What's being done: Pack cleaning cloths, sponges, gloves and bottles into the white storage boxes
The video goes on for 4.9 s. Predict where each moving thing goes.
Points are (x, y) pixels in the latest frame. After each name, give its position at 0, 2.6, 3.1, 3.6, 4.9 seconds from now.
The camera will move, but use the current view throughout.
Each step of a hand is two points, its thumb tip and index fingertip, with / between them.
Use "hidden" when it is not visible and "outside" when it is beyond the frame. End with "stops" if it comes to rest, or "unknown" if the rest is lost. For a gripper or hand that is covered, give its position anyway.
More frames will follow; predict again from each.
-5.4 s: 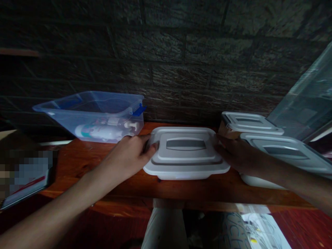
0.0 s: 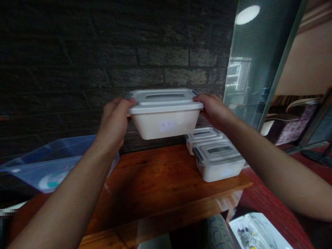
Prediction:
white storage box with lid: (165, 113) (220, 139) (222, 139) stops
white storage box with grey latches: (197, 143) (197, 143) (197, 143) (197, 143) (147, 163)
white lid with grey handle: (204, 134) (204, 134) (204, 134) (204, 134) (142, 149)
left hand: (133, 100)/(137, 104) (219, 133)/(211, 130) (206, 130)/(205, 128) (182, 135)/(181, 138) (129, 153)/(131, 151)
right hand: (194, 99)/(194, 101) (248, 126)/(251, 126) (252, 123)/(249, 124) (255, 144)/(251, 144) (169, 137)/(169, 135)

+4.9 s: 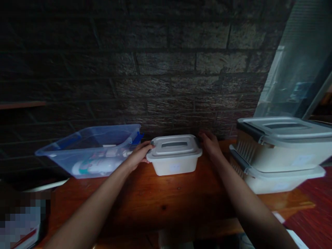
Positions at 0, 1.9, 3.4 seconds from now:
right hand: (200, 133)/(198, 131) (206, 138)/(196, 142) (199, 145)/(197, 137)

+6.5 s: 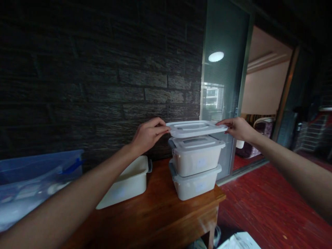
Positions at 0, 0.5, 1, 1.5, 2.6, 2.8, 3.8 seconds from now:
white storage box with grey latches: (124, 183) (124, 183) (124, 183) (118, 183) (113, 214) (111, 213) (101, 209)
white lid with grey handle: (196, 128) (195, 140) (199, 139) stops
left hand: (167, 131)/(171, 131) (171, 143)/(176, 145) (143, 137)/(150, 133) (106, 164)/(108, 163) (98, 186)/(91, 197) (97, 187)/(90, 197) (31, 159)/(43, 159)
right hand: (225, 130)/(216, 126) (226, 139)/(215, 137) (228, 120)/(224, 112) (134, 156)/(136, 150) (132, 175)/(132, 178) (131, 175)/(133, 178) (93, 161)/(97, 163)

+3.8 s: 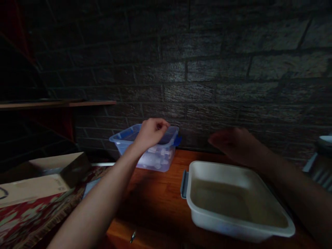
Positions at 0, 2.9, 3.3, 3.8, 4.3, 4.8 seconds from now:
pink cleaning cloth: hidden (155, 116) (187, 115) (213, 120) (221, 130) (218, 133)
left hand: (167, 126)/(170, 128) (156, 114)/(152, 117) (188, 111)/(192, 107) (205, 127)/(210, 115) (215, 133)/(215, 132) (204, 107)/(202, 114)
right hand: (212, 142)/(210, 144) (158, 123)/(161, 112) (194, 124)/(195, 114) (226, 114)/(220, 114) (243, 116)/(236, 117) (243, 123)/(243, 130)

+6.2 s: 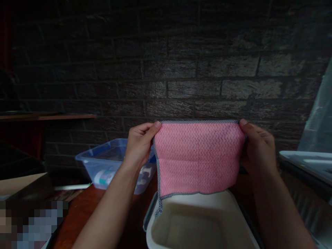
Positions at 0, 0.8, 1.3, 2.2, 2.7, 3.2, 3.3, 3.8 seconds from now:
pink cleaning cloth: (198, 158) (199, 154) (190, 155) (188, 155) (197, 155) (199, 156) stops
left hand: (162, 125)/(161, 130) (159, 123)/(161, 127) (156, 121)/(156, 124) (156, 122)/(155, 121) (159, 123)/(160, 126) (160, 123)/(162, 127) (160, 123)/(162, 127) (162, 125)/(163, 127)
right hand: (241, 122)/(243, 136) (244, 127)/(248, 135) (237, 126)/(239, 137) (237, 124)/(231, 137) (242, 123)/(239, 137) (241, 122)/(237, 136) (241, 123)/(238, 137) (238, 125)/(239, 140)

